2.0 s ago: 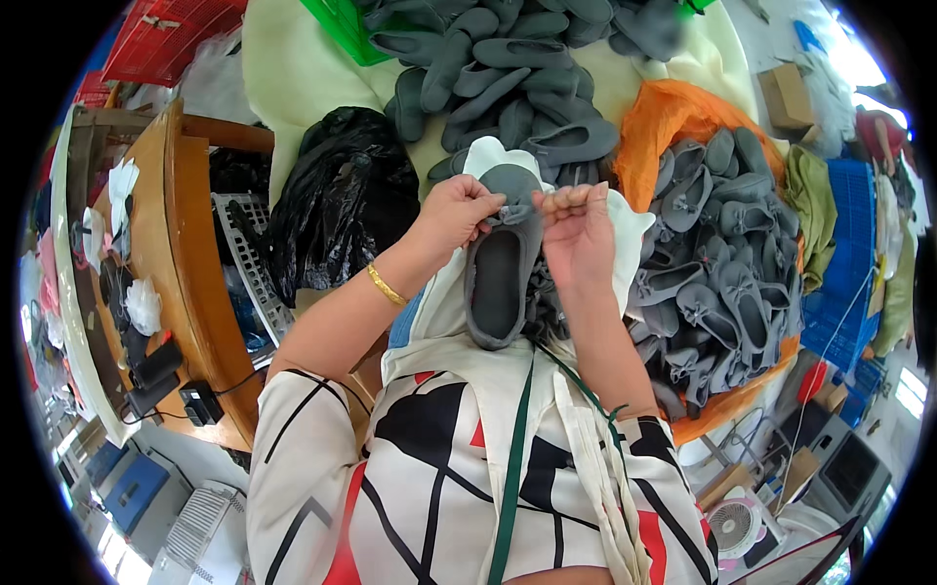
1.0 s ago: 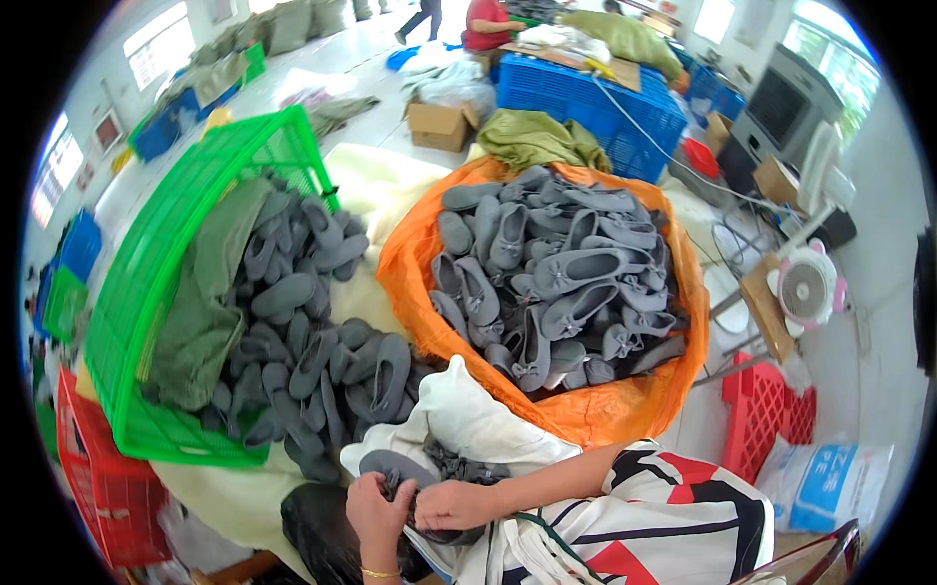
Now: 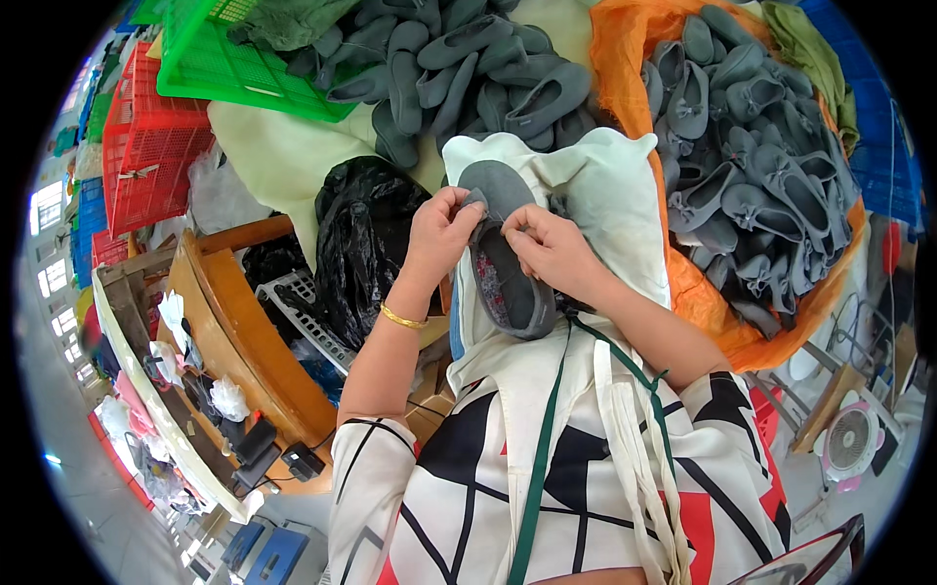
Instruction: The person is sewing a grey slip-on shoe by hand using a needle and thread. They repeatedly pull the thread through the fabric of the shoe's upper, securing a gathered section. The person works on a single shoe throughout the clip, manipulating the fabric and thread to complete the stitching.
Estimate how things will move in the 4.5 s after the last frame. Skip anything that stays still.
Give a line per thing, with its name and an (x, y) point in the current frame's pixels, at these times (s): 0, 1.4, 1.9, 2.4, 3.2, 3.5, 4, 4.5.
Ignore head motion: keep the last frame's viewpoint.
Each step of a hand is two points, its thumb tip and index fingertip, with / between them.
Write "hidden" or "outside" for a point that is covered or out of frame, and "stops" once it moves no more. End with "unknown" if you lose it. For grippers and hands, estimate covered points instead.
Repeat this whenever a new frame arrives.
grey slip-on shoe with bow: (507, 249) (504, 250) (503, 250) (503, 250) (493, 260) (480, 270) (493, 260) (513, 256)
sewing needle with thread: (501, 228) (491, 229) (493, 216) (490, 212) hidden hidden hidden (654, 157)
left hand: (479, 204)/(478, 208) (475, 208)/(474, 217) (476, 205)/(477, 214) (476, 204)/(477, 212) (469, 207)/(471, 208) (446, 216)/(448, 225) (468, 217)/(467, 226) (492, 212)/(490, 218)
right hand: (510, 238)/(511, 240) (499, 235)/(503, 227) (506, 228)/(511, 223) (508, 223)/(506, 216) (475, 209)/(489, 208) (449, 215)/(455, 218) (513, 173)/(512, 187) (666, 147)/(671, 137)

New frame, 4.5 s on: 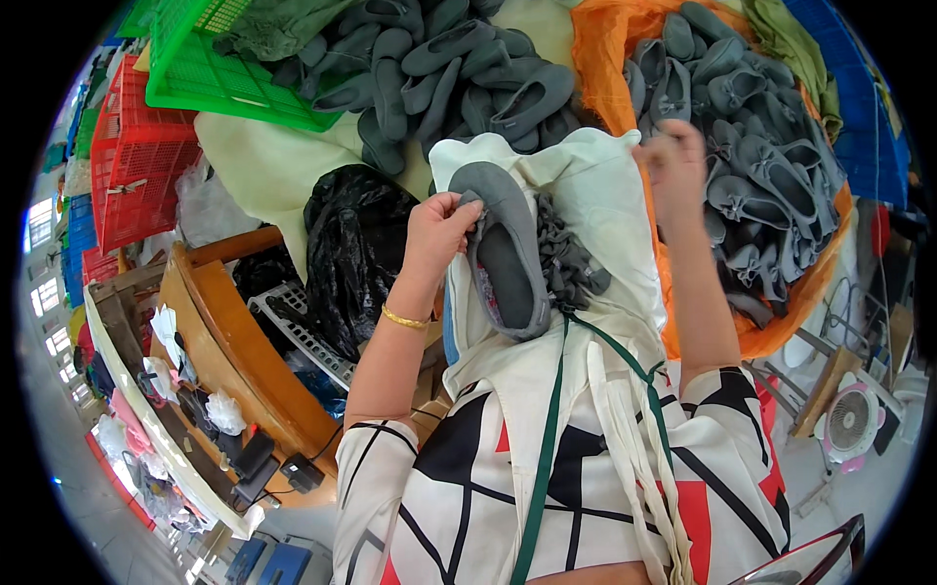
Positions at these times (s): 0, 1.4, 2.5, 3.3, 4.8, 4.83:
grey slip-on shoe with bow: (502, 250) (502, 255) (532, 312) (541, 293) stops
sewing needle with thread: (644, 146) (496, 135) (588, 265) (656, 299) (686, 229) (686, 230)
left hand: (479, 205)/(476, 211) (483, 227)/(472, 191) (538, 264)/(555, 244) (546, 252)/(544, 261) (534, 265)/(528, 267) (534, 264)/(528, 266)
right hand: (657, 137)/(662, 127) (500, 130)/(491, 155) (607, 252)/(597, 284) (658, 303)/(655, 304) (691, 225)/(689, 228) (691, 225)/(688, 228)

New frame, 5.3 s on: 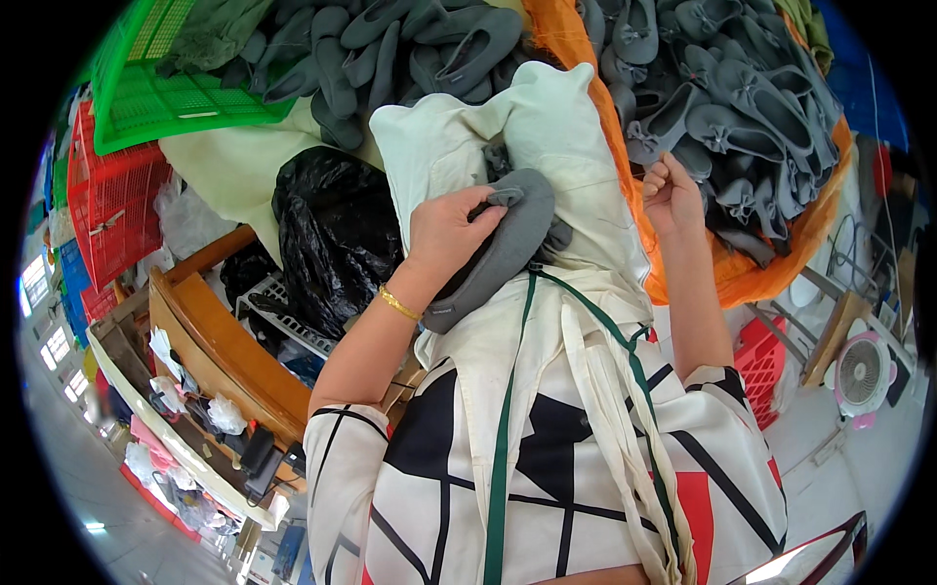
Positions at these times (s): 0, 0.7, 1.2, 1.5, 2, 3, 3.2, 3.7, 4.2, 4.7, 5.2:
grey slip-on shoe with bow: (495, 250) (487, 246) (488, 239) (504, 248) (483, 253) (488, 253) (490, 253) (487, 252) (490, 254) (475, 255) (476, 248)
sewing needle with thread: (660, 156) hidden hidden hidden hidden (625, 144) (672, 145) (693, 132) (833, 122) (533, 148) (536, 146)
left hand: (497, 214)/(494, 201) (483, 209)/(473, 194) (491, 213)/(484, 230) (483, 210)/(487, 225) (479, 236)/(472, 237) (484, 231)/(481, 227) (487, 229)/(485, 225) (492, 215)/(485, 213) (492, 209)/(488, 211) (480, 199)/(474, 195) (477, 187)/(472, 186)
right hand: (666, 154)/(663, 157) (613, 173)/(607, 162) (506, 249)/(522, 247) (514, 242)/(515, 237) (499, 219)/(501, 213) (644, 140)/(636, 141) (682, 144)/(675, 143) (704, 143)/(695, 141) (836, 138)/(828, 130) (532, 212)/(529, 205) (519, 291)/(544, 270)

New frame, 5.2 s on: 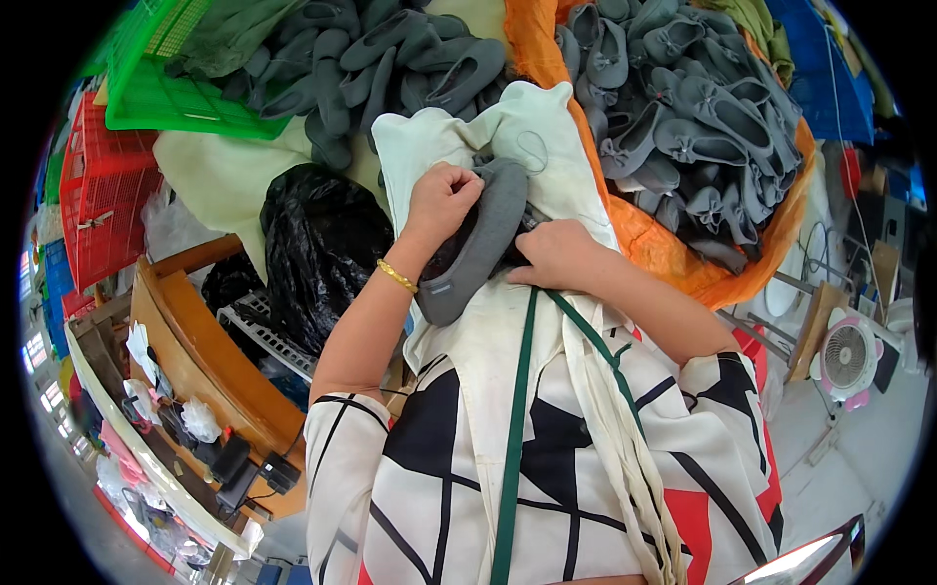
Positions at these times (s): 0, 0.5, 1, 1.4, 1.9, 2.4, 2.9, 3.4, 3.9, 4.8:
grey slip-on shoe with bow: (476, 241) (480, 247) (481, 262) (481, 264) (480, 266) (483, 258) (482, 261) (472, 240) (454, 257) (420, 220)
dark thread snips: (518, 260) (524, 222) (502, 192) (498, 192) (514, 203) (530, 215) hidden hidden hidden hidden
sewing needle with thread: (531, 151) (531, 151) (531, 151) (531, 151) (531, 151) (531, 151) (633, 155) hidden hidden hidden
left hand: (478, 184)/(473, 185) (477, 184)/(474, 187) (474, 186)/(473, 190) (475, 188)/(472, 190) (475, 188)/(472, 192) (480, 193)/(479, 188) (489, 230)/(488, 225) (493, 244)/(506, 217) (493, 242)/(493, 225) (507, 231)/(492, 233)
right hand: (517, 277)/(539, 260) (523, 240)/(525, 241) (499, 199)/(514, 189) (498, 197)/(511, 191) (496, 199)/(509, 192) (534, 202)/(535, 194) (644, 152)/(635, 150) (597, 159)/(589, 157) (520, 203)/(527, 198) (527, 221)/(535, 218)

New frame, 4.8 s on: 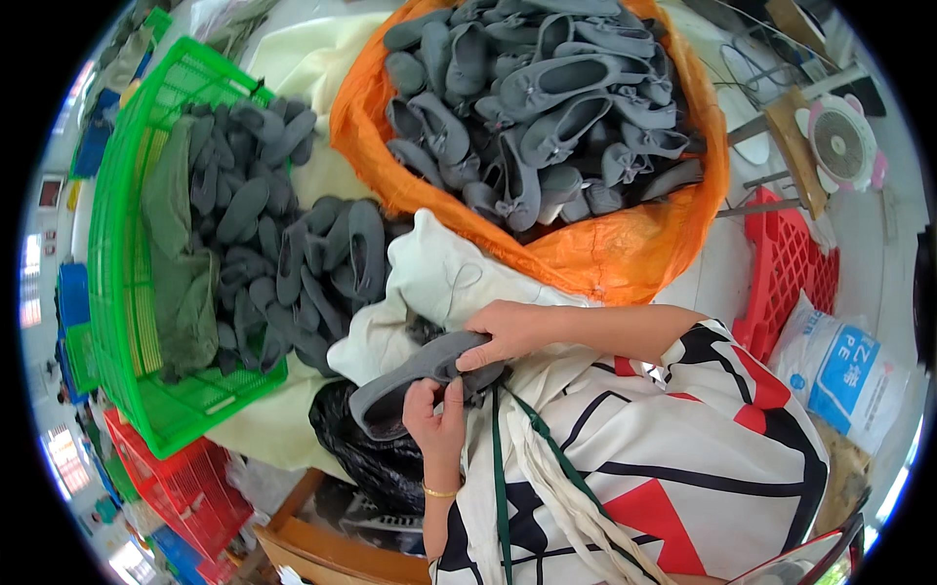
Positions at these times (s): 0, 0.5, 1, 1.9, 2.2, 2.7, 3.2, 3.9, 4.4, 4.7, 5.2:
grey slip-on shoe with bow: (422, 380) (451, 66) stops
grey fabric bow: hidden hidden hidden (411, 349) (430, 384) (432, 392) (450, 408) (464, 415) (476, 416) (474, 417) (449, 413)
sewing needle with thread: hidden (502, 132) (494, 238) (429, 327) (418, 376) (414, 362) (432, 410) (441, 419) (448, 421) (439, 423) (425, 417)
left hand: (456, 381)/(448, 390) (453, 364)/(449, 356) (438, 368)/(434, 365) (403, 360)/(397, 357) (430, 384)/(430, 378) (437, 398)/(425, 387) (447, 415)/(433, 405) (459, 421)/(446, 413) (470, 424)/(459, 416) (476, 421)/(465, 414) (460, 408)/(452, 403)
right hand: (463, 364)/(475, 344) (501, 133)/(495, 149) (498, 235)/(500, 250) (448, 330)/(444, 318) (429, 364)/(435, 359) (436, 352)/(431, 352) (464, 389)/(454, 392) (471, 400)/(463, 403) (469, 408)/(465, 400) (463, 418)/(443, 402) (461, 405)/(449, 404)

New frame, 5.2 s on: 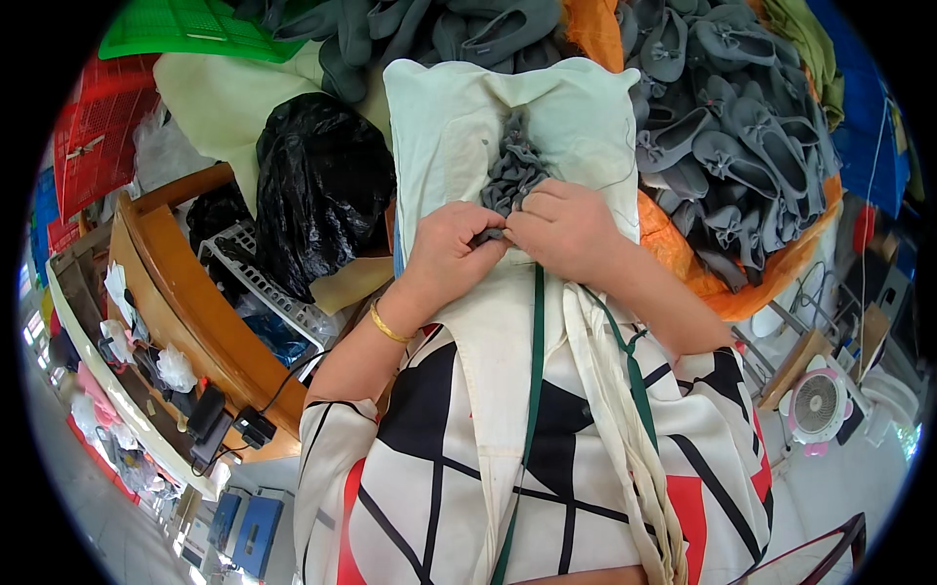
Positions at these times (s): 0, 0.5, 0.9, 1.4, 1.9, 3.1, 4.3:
plain grey slip-on shoe: (512, 29) (512, 29) (512, 29) (512, 29) (501, 24) (472, 180) (471, 177)
grey fabric bow: (493, 235) (500, 209) (519, 176) (557, 102) (569, 102) (470, 196) (472, 200)
sewing needle with thread: (507, 224) (643, 162) (620, 133) hidden hidden hidden (491, 176)
left hand: (503, 241)/(502, 229) (488, 216)/(487, 201) (510, 181)/(505, 171) (506, 44)/(499, 44) (478, 46)/(477, 40) (468, 176)/(476, 170) (468, 175)/(467, 166)
right hand: (520, 243)/(515, 230) (695, 137)/(690, 148) (640, 138)/(643, 123) (561, 118)/(572, 105) (575, 116)/(585, 100) (492, 214)/(493, 205) (509, 185)/(503, 180)

